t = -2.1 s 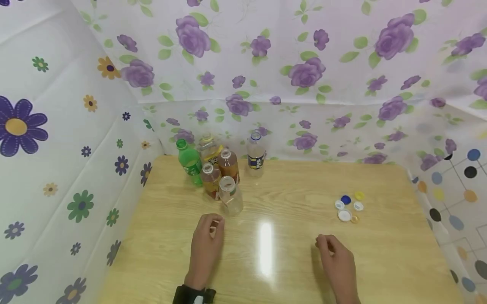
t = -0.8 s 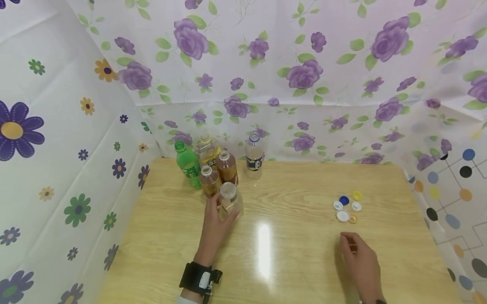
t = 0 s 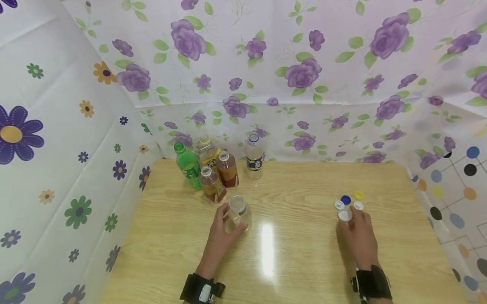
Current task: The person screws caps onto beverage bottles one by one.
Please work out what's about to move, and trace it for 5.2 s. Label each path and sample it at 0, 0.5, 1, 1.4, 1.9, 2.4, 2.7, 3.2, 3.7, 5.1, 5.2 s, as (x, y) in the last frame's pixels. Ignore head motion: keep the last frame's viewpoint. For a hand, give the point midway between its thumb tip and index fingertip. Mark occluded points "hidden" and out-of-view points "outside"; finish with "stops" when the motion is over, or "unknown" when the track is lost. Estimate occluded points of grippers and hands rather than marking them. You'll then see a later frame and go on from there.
clear wide-mouth plastic bottle: (240, 213) (245, 221) (249, 224) (255, 227) (264, 231) (269, 231) stops
large white bottle cap: (344, 215) (340, 216) (341, 219) (341, 222) (337, 226) (313, 218) (300, 215) (281, 218) (273, 220) stops
left hand: (236, 211) (241, 218) (244, 222) (251, 227) (260, 231) (267, 231) stops
right hand: (341, 212) (333, 210) (333, 214) (334, 218) (331, 222) (305, 215) (292, 212) (275, 217) (267, 218) stops

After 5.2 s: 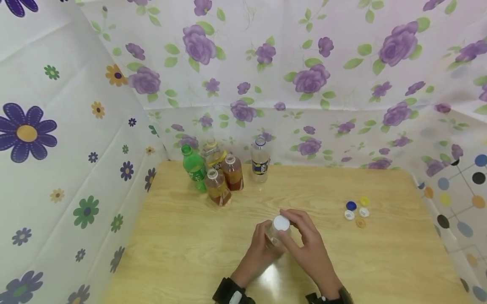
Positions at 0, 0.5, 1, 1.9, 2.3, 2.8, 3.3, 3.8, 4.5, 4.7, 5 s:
right hand: (276, 220) (280, 219) (280, 222) (278, 223) (273, 223) (269, 221) (268, 225) (267, 227) (268, 225) stops

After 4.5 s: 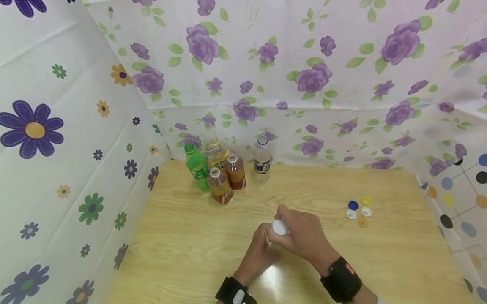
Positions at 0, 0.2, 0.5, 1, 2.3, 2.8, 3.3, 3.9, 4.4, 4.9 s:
clear wide-mouth plastic bottle: (273, 237) (272, 238) (272, 238) (273, 237) (275, 238) (278, 238) (283, 234) (271, 237) (260, 235) (244, 231)
large white bottle cap: (279, 227) (278, 227) (279, 226) (281, 224) (283, 225) (287, 224) (295, 218) (273, 225) (259, 225) (241, 220)
left hand: (273, 239) (273, 238) (274, 236) (273, 237) (280, 236) (285, 237) (288, 232) (276, 233) (260, 231) (244, 229)
right hand: (270, 223) (271, 222) (270, 221) (269, 222) (273, 221) (278, 220) (287, 212) (272, 216) (284, 222) (300, 228)

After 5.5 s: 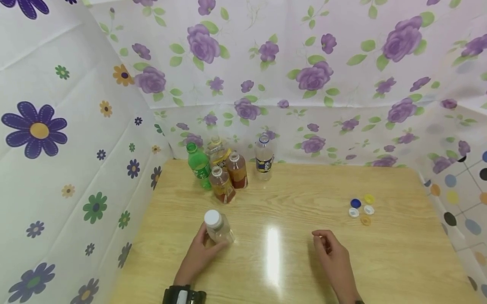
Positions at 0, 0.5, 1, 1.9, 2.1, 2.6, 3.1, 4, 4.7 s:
clear wide-mouth plastic bottle: (219, 229) (193, 227) (179, 226) (161, 225) stops
large white bottle cap: (212, 218) (181, 216) (166, 214) (144, 215) stops
left hand: (219, 226) (193, 224) (181, 223) (164, 224) (163, 224) (162, 225) (162, 226) (187, 240) (208, 203)
right hand: (311, 232) (329, 227) (341, 218) (349, 209) (350, 209) (347, 207) (345, 208) (345, 208) (342, 214)

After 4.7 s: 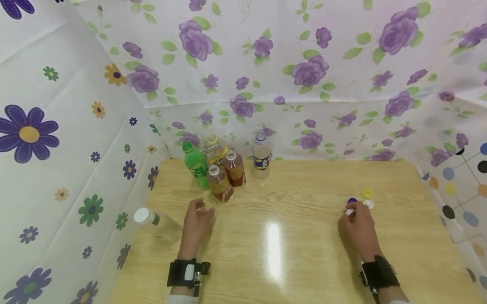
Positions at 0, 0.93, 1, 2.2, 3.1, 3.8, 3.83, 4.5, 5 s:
amber iced tea bottle: (220, 184) (219, 183) (220, 183) (227, 198) (248, 212) (267, 217) (268, 217) (283, 225) (281, 226)
small white bottle cap with printed code: (349, 212) (350, 216) (351, 215) (350, 215) (336, 222) (328, 216) (327, 216) (303, 216) (289, 218)
left hand: (206, 202) (216, 183) (217, 182) (227, 195) (248, 209) (266, 216) (267, 216) (279, 223) (280, 223)
right hand: (340, 210) (341, 211) (341, 210) (340, 209) (326, 218) (319, 213) (319, 212) (295, 215) (281, 218)

